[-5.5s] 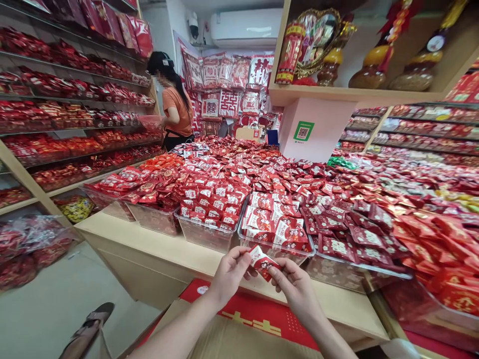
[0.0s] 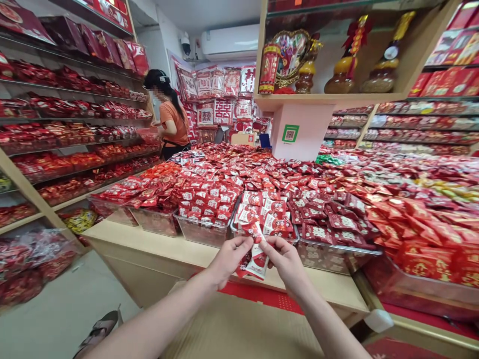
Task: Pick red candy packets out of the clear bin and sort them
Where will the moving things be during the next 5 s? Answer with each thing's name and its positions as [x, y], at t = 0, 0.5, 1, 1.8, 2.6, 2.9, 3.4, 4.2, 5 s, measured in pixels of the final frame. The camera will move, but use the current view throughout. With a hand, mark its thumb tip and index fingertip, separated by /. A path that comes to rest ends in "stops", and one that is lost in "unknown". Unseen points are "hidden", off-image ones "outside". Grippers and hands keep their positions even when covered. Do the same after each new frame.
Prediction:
bunch of red and white candy packets: [254, 259] [259, 266] [270, 279] [260, 284] [258, 275] [265, 287] [265, 288] [253, 269] [251, 282]
red and white candy packet: [254, 234] [256, 238] [263, 249] [263, 259] [262, 243] [268, 201] [273, 196] hidden hidden
left hand: [254, 237]/[259, 242] [262, 250]/[267, 248] [272, 261]/[272, 256] [268, 284]/[267, 253] [263, 275]/[262, 258] [268, 282]/[265, 264] [266, 294]/[268, 273] [254, 264]/[249, 247] [259, 262]/[262, 265]
right hand: [262, 243]/[261, 245] [266, 248]/[266, 247] [269, 244]/[268, 248] [271, 247]/[267, 245] [266, 250]/[263, 253] [274, 202]/[273, 201] [276, 193]/[274, 194] [265, 244]/[263, 239] [268, 260]/[270, 261]

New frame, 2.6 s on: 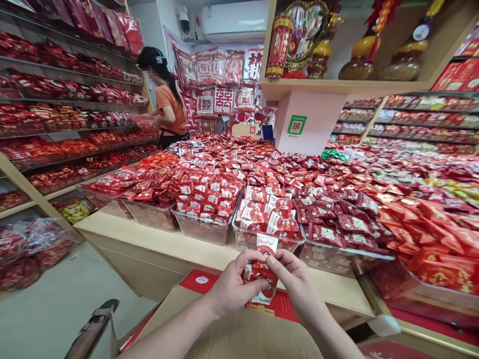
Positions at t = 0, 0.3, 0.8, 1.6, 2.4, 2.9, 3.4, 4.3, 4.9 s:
bunch of red and white candy packets: [261, 282] [269, 295] [267, 293] [254, 274] [252, 287] [253, 285] [252, 298] [237, 244] [237, 223]
red and white candy packet: [266, 246] [274, 200] [276, 193] hidden hidden hidden hidden hidden hidden
red and white candy packet: hidden hidden hidden hidden [263, 268] [265, 268] [260, 265] [261, 198] [263, 195]
left hand: [267, 283]/[265, 263] [273, 290]/[268, 269] [268, 300]/[271, 277] [256, 268]/[251, 249] [261, 266]/[263, 268] [257, 257]/[263, 264] [257, 264]/[267, 275] [250, 238]/[250, 212] [248, 222]/[243, 200]
right hand: [271, 256]/[267, 257] [280, 202]/[279, 200] [280, 189]/[277, 190] [269, 247]/[266, 240] [271, 264]/[273, 264] [277, 261]/[277, 266] [258, 286]/[253, 282] [269, 196]/[270, 195] [265, 190]/[265, 186]

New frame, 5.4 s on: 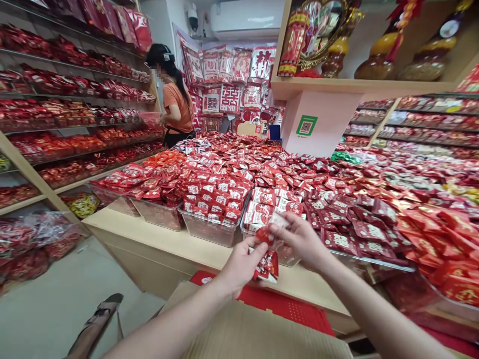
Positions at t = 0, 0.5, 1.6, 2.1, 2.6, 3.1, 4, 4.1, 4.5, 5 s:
bunch of red and white candy packets: [267, 265] hidden hidden hidden [265, 261] [266, 289] [267, 294] [269, 303] [266, 283] [264, 293]
red and white candy packet: [271, 229] [255, 204] hidden hidden hidden hidden hidden hidden hidden hidden
red and white candy packet: hidden hidden hidden hidden [276, 238] [280, 260] [277, 268] [277, 266] [270, 263] [278, 276]
left hand: [268, 244]/[269, 244] [266, 246]/[266, 223] [253, 223]/[268, 214] [259, 223]/[275, 211] [277, 258]/[271, 231] [276, 274]/[275, 253] [271, 261]/[276, 257] [270, 258]/[276, 255] [272, 267]/[264, 244] [271, 265]/[272, 258]
right hand: [274, 223]/[273, 219] [260, 209]/[253, 200] [298, 209]/[301, 215] [303, 210]/[304, 213] [286, 232]/[280, 226] [290, 257]/[287, 262] [284, 271]/[279, 271] [286, 272]/[280, 269] [286, 267]/[281, 255] [300, 273]/[288, 268]

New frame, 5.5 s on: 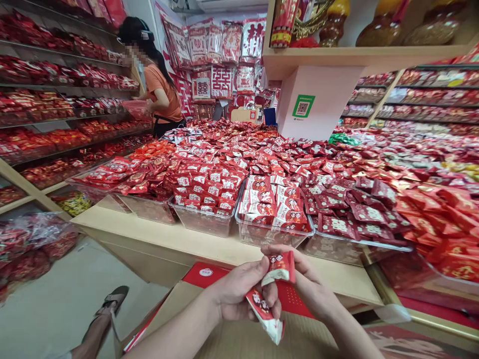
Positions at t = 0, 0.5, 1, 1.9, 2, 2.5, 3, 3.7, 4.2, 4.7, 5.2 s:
bunch of red and white candy packets: [266, 314] [260, 294] [260, 292] hidden hidden hidden hidden hidden hidden hidden hidden
red and white candy packet: [278, 267] [272, 262] [266, 254] [266, 168] [264, 171] [264, 179] hidden hidden hidden hidden hidden
red and white candy packet: hidden hidden hidden hidden hidden hidden hidden [260, 256] [266, 259] [296, 208] [265, 185]
left hand: [269, 258]/[276, 296] [272, 261]/[274, 262] [273, 261]/[272, 261] [257, 255]/[260, 260] [258, 257]/[261, 261] [259, 262]/[263, 266] [263, 262]/[266, 267] [266, 260]/[257, 237] [267, 261]/[267, 250] [263, 257]/[262, 252] [267, 272]/[269, 266]
right hand: [282, 267]/[271, 253] [281, 258]/[285, 267] [278, 261]/[279, 260] [275, 163]/[272, 161] [267, 168]/[265, 166] [267, 176]/[266, 177] [303, 203]/[303, 205] [273, 258]/[276, 259] [276, 259]/[275, 255] [302, 217]/[303, 213] [269, 181]/[265, 180]

